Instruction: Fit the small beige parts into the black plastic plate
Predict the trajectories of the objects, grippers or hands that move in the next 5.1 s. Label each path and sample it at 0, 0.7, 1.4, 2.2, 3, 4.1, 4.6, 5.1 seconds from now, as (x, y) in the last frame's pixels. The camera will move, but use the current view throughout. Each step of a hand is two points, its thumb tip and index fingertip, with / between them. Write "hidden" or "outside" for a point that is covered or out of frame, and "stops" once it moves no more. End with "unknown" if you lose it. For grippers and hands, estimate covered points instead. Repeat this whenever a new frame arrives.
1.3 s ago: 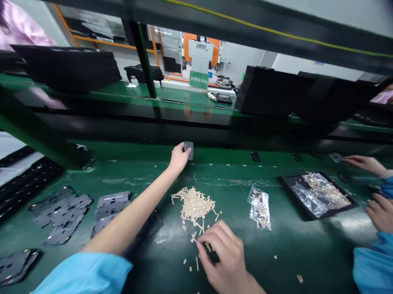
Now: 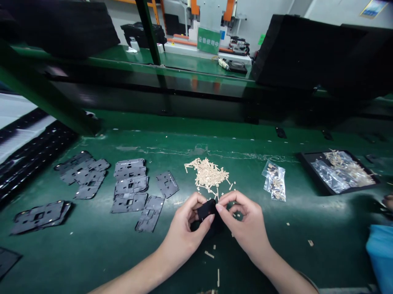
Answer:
black plastic plate: (208, 214) (208, 216) (211, 219) (208, 205) (213, 166) (236, 125) stops
small clear plastic bag: (276, 187) (276, 187) (276, 187) (276, 187) (276, 187) (276, 187) (277, 186) (289, 199)
small beige and black part: (217, 202) (216, 203) (218, 202) (215, 211) hidden hidden hidden hidden
left hand: (213, 213)/(210, 215) (214, 215)/(209, 216) (217, 218)/(208, 213) (211, 215)/(213, 190) (185, 180)/(180, 163) outside (231, 229)/(244, 201) (228, 202)/(243, 194)
right hand: (220, 205)/(219, 209) (218, 204)/(219, 208) (220, 204)/(220, 203) (215, 212)/(219, 212) (221, 161)/(221, 167) (277, 197)/(280, 180) (290, 202)/(283, 194) (305, 199)/(300, 191)

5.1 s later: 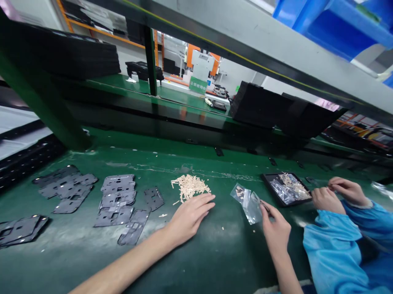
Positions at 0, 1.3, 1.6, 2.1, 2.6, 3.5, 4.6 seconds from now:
small clear plastic bag: (252, 208) (209, 246) (216, 231) (203, 225) (196, 215) (197, 210) (205, 220)
left hand: (206, 210)/(218, 203) (214, 245)/(202, 252) (209, 228)/(204, 230) (206, 220)/(201, 231) (197, 206)/(194, 212) (197, 202)/(192, 208) (209, 219)/(204, 219)
right hand: (262, 206)/(260, 201) (217, 240)/(219, 255) (218, 237)/(219, 248) (210, 226)/(209, 228) (201, 213)/(204, 220) (206, 209)/(205, 207) (205, 211)/(206, 208)

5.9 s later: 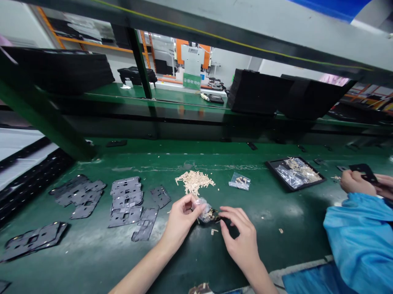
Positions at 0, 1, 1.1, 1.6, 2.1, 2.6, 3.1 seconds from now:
small clear plastic bag: (204, 211) (211, 216) (213, 216) (208, 218) (203, 218) (201, 215) (205, 217)
bunch of small beige and black parts: (212, 217) (219, 230) (220, 230) (218, 233) (215, 231) (211, 232) (210, 236)
left hand: (207, 204)/(196, 210) (210, 208)/(204, 209) (211, 208)/(206, 210) (213, 210)/(205, 214) (209, 208)/(201, 211) (203, 204)/(197, 208) (208, 208)/(200, 210)
right hand: (224, 221)/(219, 218) (219, 222)/(219, 216) (218, 222)/(220, 214) (214, 223)/(218, 225) (213, 227)/(209, 218) (215, 224)/(210, 223) (218, 224)/(213, 226)

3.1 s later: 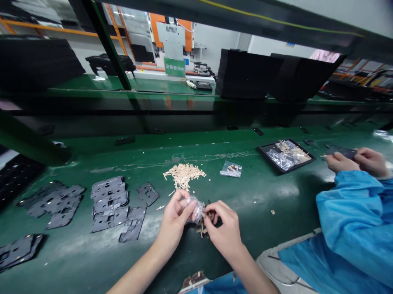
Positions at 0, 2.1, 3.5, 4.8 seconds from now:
bunch of small beige and black parts: (203, 226) (206, 221) (196, 221) (183, 219)
left hand: (197, 200)/(189, 202) (199, 276)/(206, 244) (189, 218)/(205, 214) (188, 216)/(183, 226)
right hand: (210, 214)/(204, 217) (224, 225)/(219, 226) (230, 240)/(220, 240) (190, 212)/(196, 214)

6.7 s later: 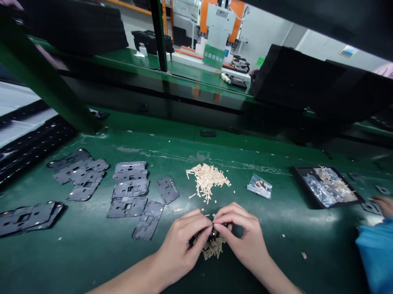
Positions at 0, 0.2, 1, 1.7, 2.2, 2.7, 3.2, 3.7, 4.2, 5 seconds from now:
black plastic plate: (208, 133) (208, 133) (208, 133) (208, 133) (208, 133) (235, 127) (219, 215) (220, 223) stops
small beige and black part: (213, 225) (212, 226) (207, 216) (208, 226) (234, 207) (235, 201) (224, 207) (222, 213) stops
left hand: (210, 227)/(214, 238) (208, 228)/(212, 238) (206, 216)/(210, 227) (209, 219)/(202, 230) (229, 173)/(230, 179) (234, 127)/(235, 129) (218, 211)/(208, 208) (216, 225)/(213, 226) stops
right hand: (217, 223)/(214, 227) (217, 226)/(214, 230) (213, 222)/(206, 220) (217, 227)/(211, 228) (239, 210)/(235, 211) (241, 205)/(234, 206) (225, 207)/(227, 211) (224, 215)/(226, 220) (223, 217)/(225, 221) (221, 216)/(224, 220)

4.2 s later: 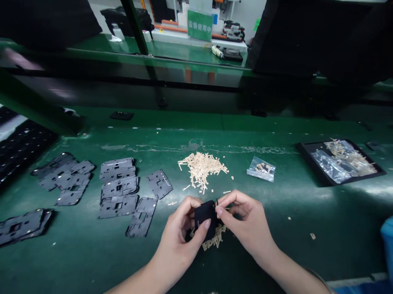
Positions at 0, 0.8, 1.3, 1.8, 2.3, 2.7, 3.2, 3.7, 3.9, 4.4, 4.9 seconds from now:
black plastic plate: (206, 220) (205, 220) (206, 219) (207, 225) (204, 215) (197, 215) (197, 216) (204, 220) (199, 218) (199, 222) (226, 139)
small beige and black part: (217, 204) (216, 204) (215, 202) (218, 205) (214, 216) (212, 219) hidden hidden hidden hidden hidden
left hand: (210, 218)/(206, 219) (209, 219)/(207, 219) (209, 219)/(207, 218) (213, 222)/(206, 214) (216, 223)/(211, 194) (205, 216)/(211, 193) (201, 216)/(214, 196) (211, 222)/(215, 199) (211, 225)/(204, 193) (187, 199)/(211, 186) (197, 195)/(195, 168)
right hand: (218, 208)/(219, 212) (216, 207)/(219, 211) (215, 205)/(216, 208) (215, 211)/(218, 209) (214, 218)/(219, 217) (211, 220)/(217, 217) (210, 218)/(215, 218) (220, 195)/(222, 207) (220, 195)/(217, 202) (216, 202)/(218, 213) (234, 138)/(232, 140)

